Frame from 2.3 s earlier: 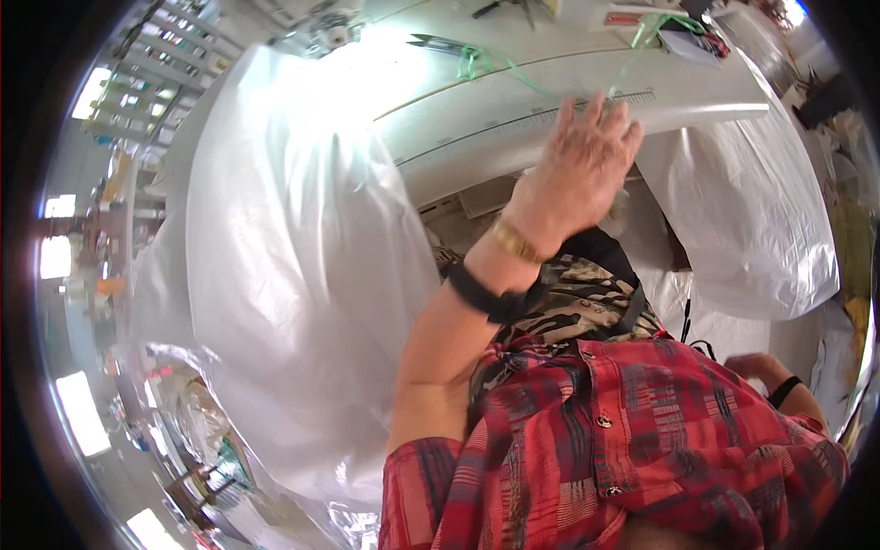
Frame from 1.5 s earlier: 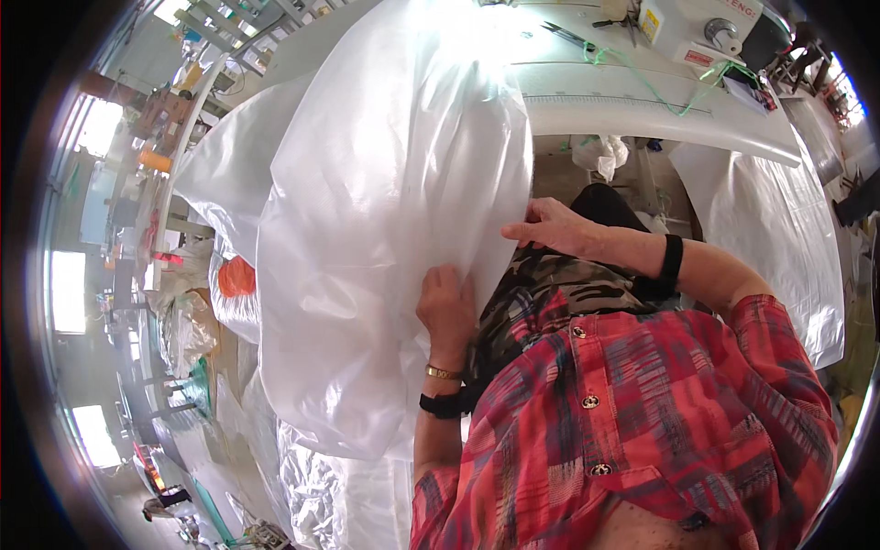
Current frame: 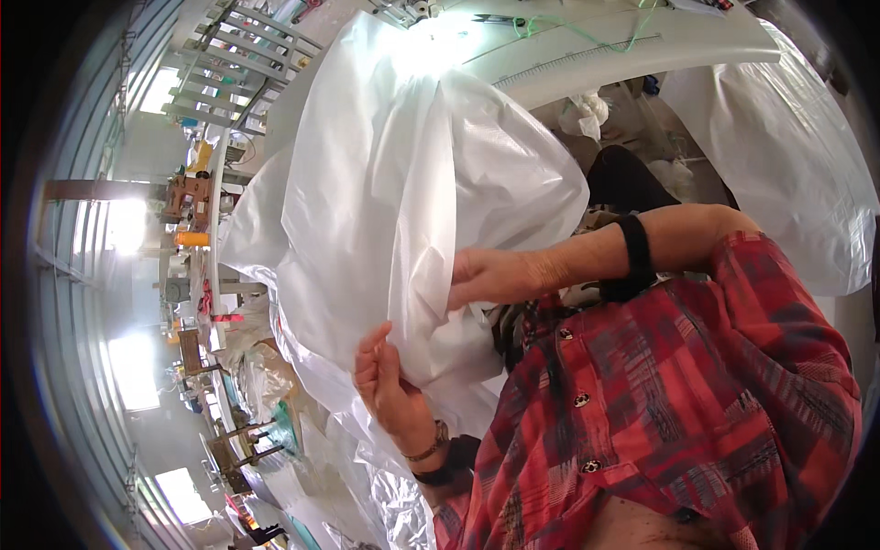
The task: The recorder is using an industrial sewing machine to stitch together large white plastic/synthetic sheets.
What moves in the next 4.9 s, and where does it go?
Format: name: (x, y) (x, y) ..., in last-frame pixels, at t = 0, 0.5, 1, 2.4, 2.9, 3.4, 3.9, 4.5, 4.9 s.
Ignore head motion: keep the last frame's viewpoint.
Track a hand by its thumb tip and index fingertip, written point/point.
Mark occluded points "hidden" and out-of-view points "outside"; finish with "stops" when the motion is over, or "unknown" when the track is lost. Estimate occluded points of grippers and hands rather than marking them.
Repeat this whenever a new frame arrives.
large white plastic sheet bag: (399, 213) (398, 231) (398, 249) (404, 253) (403, 253) (401, 257) (392, 266) (381, 259) (369, 229)
left hand: (385, 345)/(381, 324) (459, 334)/(465, 317) (456, 268)/(459, 269) (497, 276)/(501, 276) (492, 265)/(493, 275) (480, 258)/(478, 270) (507, 263)/(505, 269) (467, 280)/(467, 287) (482, 281)/(483, 278)
right hand: (444, 301)/(431, 307) (499, 341)/(487, 319) (502, 265)/(505, 254) (531, 331)/(538, 320) (533, 188)/(536, 169) (548, 230)/(543, 231) (532, 298)/(541, 288) (504, 185)/(507, 187) (412, 234)/(405, 220)

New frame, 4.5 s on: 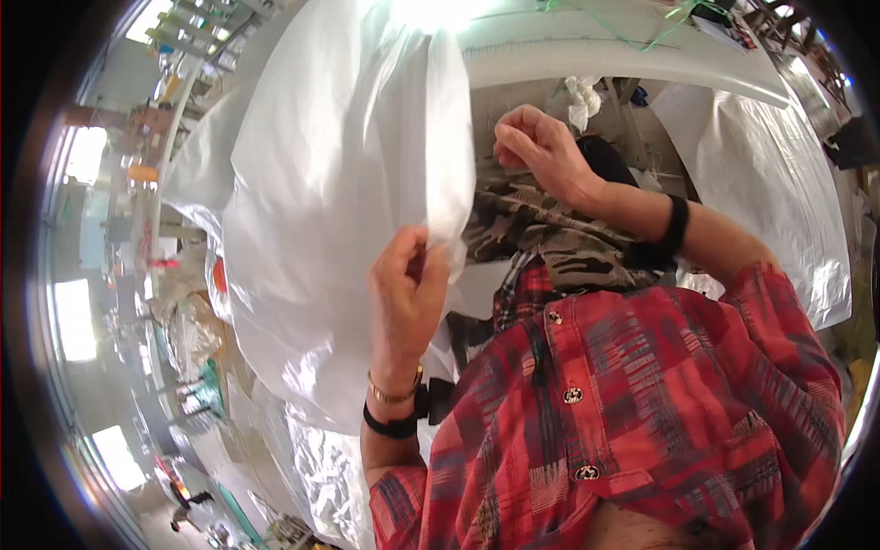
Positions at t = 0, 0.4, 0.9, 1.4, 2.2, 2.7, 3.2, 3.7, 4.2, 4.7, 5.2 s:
large white plastic sheet bag: (344, 199) (334, 166) (341, 189) (351, 184) (350, 174) (344, 175) (343, 178) (339, 171) (339, 178) (349, 172) (340, 134)
left hand: (439, 241)/(437, 249) (463, 243)/(465, 239) (500, 255)/(495, 252) (547, 237)/(541, 233) (526, 218)/(525, 213) (516, 155)/(510, 150) (514, 161)/(511, 152) (515, 127)/(504, 124) (467, 234)/(445, 223) (423, 311)/(420, 306) (329, 221)/(326, 208)
right hand: (496, 147)/(497, 151) (378, 182)/(372, 167) (459, 33)/(470, 43) (466, 15)/(461, 15) (482, 55)/(478, 53) (470, 21)/(467, 22) (478, 45)/(474, 46) (474, 37)/(473, 27) (481, 134)/(493, 110) (481, 115)/(461, 118) (514, 93)/(475, 100)

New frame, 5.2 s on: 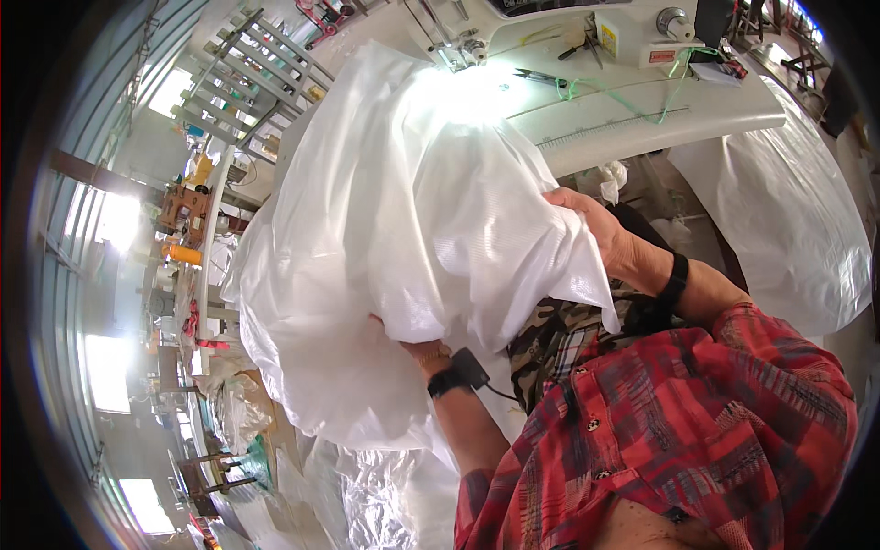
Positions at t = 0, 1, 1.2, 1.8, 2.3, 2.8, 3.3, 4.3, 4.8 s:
large white plastic sheet bag: (392, 241) (293, 160) (290, 199) (362, 260) (364, 270) (375, 281) (372, 285) (388, 294) (396, 285)
left hand: (387, 317)/(381, 304) (197, 267)/(201, 257) (258, 248)/(265, 241) (471, 326)/(433, 314) (435, 344)/(427, 333) (413, 354)/(425, 371) (400, 352)/(420, 376) (447, 364)/(458, 378) (485, 348)/(470, 354)
right hand: (546, 195)/(514, 206) (477, 251)/(457, 251) (465, 260)/(460, 266) (496, 234)/(480, 265) (508, 282)/(500, 277) (565, 256)/(558, 267) (558, 312)/(553, 303) (495, 341)/(493, 335) (513, 362)/(516, 354)

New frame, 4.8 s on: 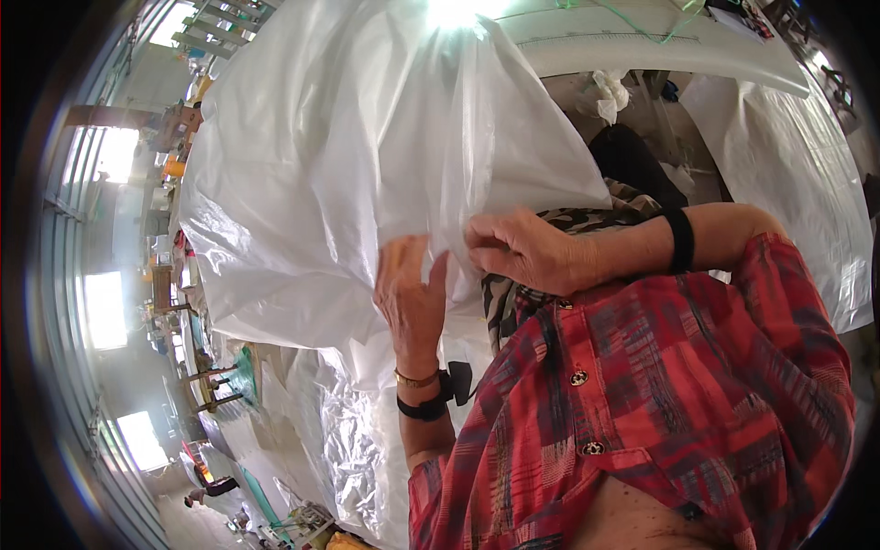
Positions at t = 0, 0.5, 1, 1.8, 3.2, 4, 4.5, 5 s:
large white plastic sheet bag: (360, 172) (358, 178) (348, 184) (344, 204) (338, 206) (335, 173) stops
left hand: (451, 248)/(435, 253) (487, 194)/(465, 185) (481, 161)/(466, 189) (475, 158)/(478, 176) (487, 189)/(483, 205) (513, 215)/(509, 216) (535, 198)/(526, 203) (554, 201)/(544, 207)
right hand: (476, 263)/(480, 255) (497, 310)/(477, 293) (507, 302)/(496, 293) (551, 121)/(560, 95) (507, 273)/(513, 249) (494, 194)/(483, 193) (479, 22)/(480, 22) (503, 66)/(500, 62)

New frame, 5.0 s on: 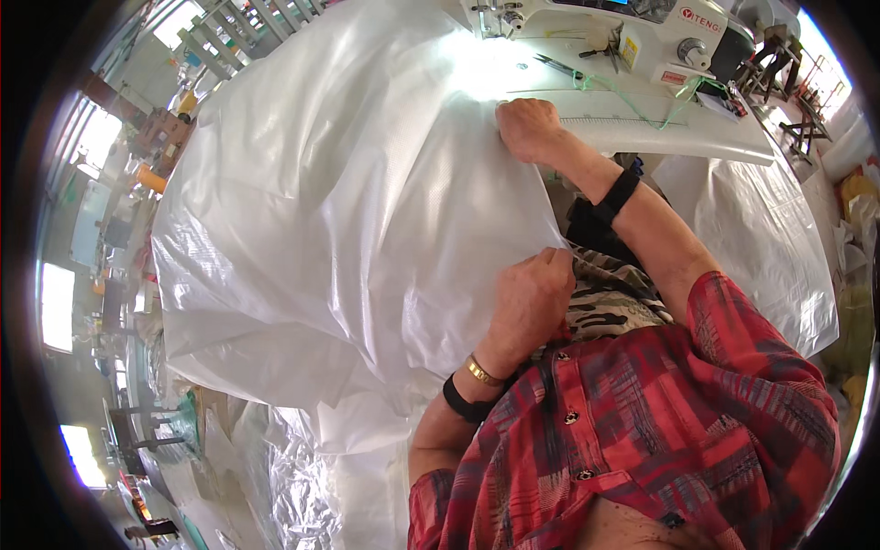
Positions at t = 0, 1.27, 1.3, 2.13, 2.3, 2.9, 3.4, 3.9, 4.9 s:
large white plastic sheet bag: (346, 220) (338, 218) (339, 216) (334, 235) (333, 232) (329, 235) (325, 225) (324, 225) (335, 174)
left hand: (567, 267)/(558, 273) (546, 205)/(542, 203) (545, 202)/(540, 201) (537, 169)/(533, 168) (530, 158)/(525, 156) (529, 141)/(525, 144) (517, 129)/(513, 123) (477, 240)/(462, 233) (484, 159)/(482, 148)
right hand: (516, 136)/(512, 131) (515, 115)/(512, 113) (514, 114)/(511, 112) (511, 105)/(513, 103) (509, 98)/(508, 97) (508, 96)/(512, 92) (498, 81)/(500, 74) (517, 133)/(525, 118) (504, 133)/(508, 131)

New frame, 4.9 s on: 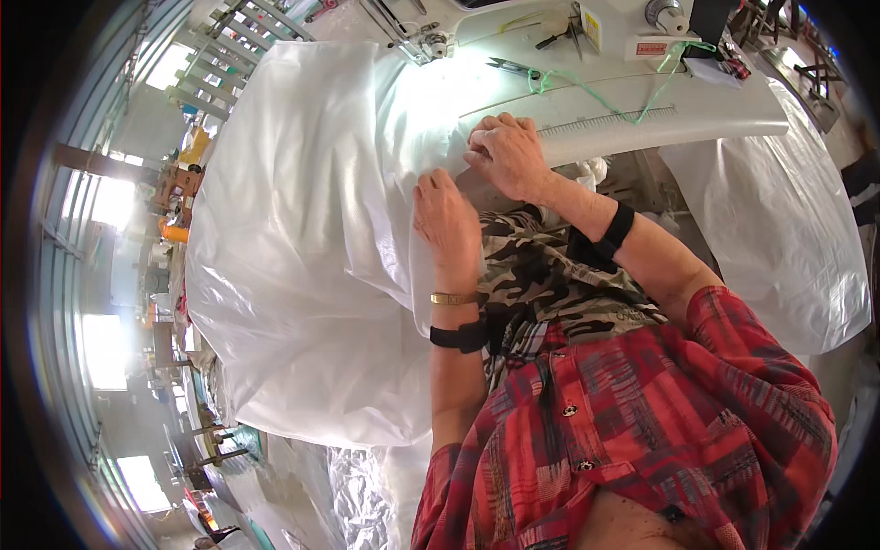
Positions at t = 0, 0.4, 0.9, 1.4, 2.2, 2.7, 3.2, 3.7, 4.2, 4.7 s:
large white plastic sheet bag: (316, 241) (318, 244) (315, 256) (317, 266) (324, 244) (328, 232) (329, 232) (333, 230) (336, 225) (339, 223)
left hand: (452, 192)/(446, 184) (464, 188)/(462, 175) (471, 174)/(462, 173) (464, 165)/(459, 169) (472, 177)/(458, 186) (470, 178)/(457, 180) (468, 172)/(457, 172) (463, 205)/(459, 187) (467, 212)/(464, 184) (476, 207)/(474, 179)
right hand: (469, 159)/(475, 154) (468, 159)/(474, 157) (471, 162)/(471, 157) (470, 154)/(459, 149) (467, 163)/(453, 159) (471, 162)/(449, 162) (468, 159)/(457, 162) (464, 157)/(465, 155) (470, 154)/(472, 153) (470, 159)/(475, 154)

